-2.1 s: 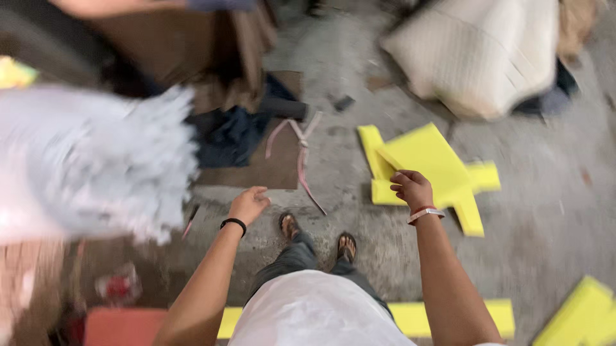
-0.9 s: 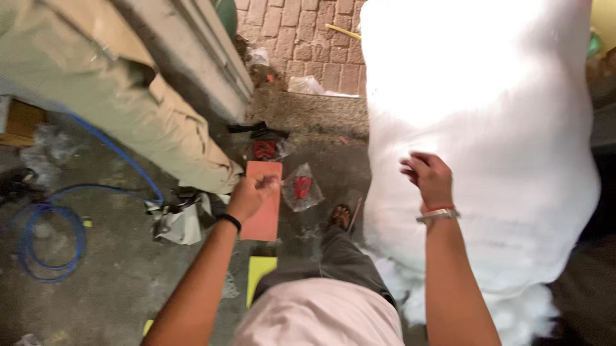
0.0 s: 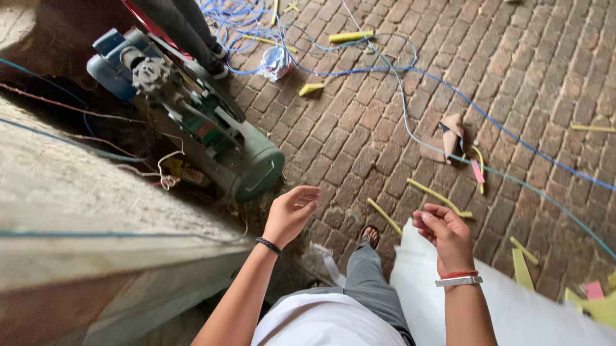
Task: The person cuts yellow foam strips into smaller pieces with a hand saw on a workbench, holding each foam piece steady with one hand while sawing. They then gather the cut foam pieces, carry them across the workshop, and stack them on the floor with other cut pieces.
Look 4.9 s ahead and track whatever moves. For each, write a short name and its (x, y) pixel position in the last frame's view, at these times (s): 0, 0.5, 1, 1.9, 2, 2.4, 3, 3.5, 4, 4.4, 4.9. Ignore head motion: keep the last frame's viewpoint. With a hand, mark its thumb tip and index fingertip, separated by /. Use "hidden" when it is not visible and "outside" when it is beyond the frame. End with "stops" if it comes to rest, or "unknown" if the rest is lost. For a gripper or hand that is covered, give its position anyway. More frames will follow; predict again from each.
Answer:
left hand: (314, 203)/(316, 193) (288, 45)/(286, 42) outside outside outside outside outside outside outside outside outside
right hand: (431, 211)/(429, 205) (386, 12)/(383, 10) outside outside outside outside outside outside outside outside outside

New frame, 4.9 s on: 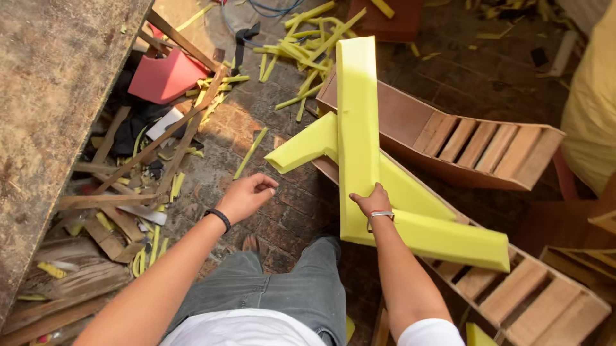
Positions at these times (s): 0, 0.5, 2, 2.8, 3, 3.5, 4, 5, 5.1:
L-shaped yellow foam panel: (360, 197) (344, 213) outside outside outside outside outside outside outside
L-shaped yellow foam panel: (325, 137) (318, 150) outside outside outside outside outside outside outside
left hand: (271, 193)/(272, 188) (262, 183)/(261, 173) outside outside outside outside outside outside outside
right hand: (349, 197)/(377, 185) (340, 201)/(360, 210) outside outside outside outside outside outside outside

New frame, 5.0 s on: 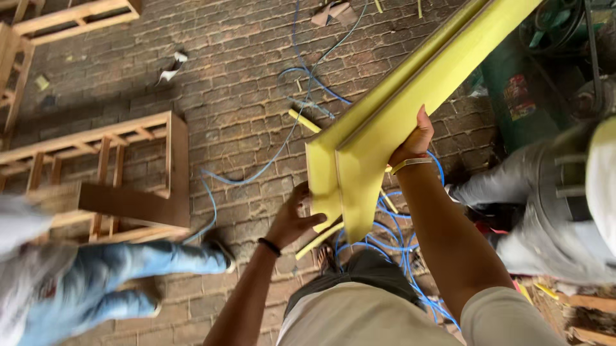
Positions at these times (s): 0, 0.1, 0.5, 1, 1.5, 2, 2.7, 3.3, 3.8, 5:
L-shaped yellow foam panel: (390, 133) (385, 103) outside outside outside outside outside outside outside outside
L-shaped yellow foam panel: (335, 140) (330, 101) outside outside outside outside outside outside outside outside
left hand: (323, 215)/(311, 184) (339, 172)/(314, 143) (354, 25)/(317, 10) outside outside outside outside outside outside outside
right hand: (422, 108)/(398, 100) (418, 71)/(395, 65) outside outside outside outside outside outside outside outside

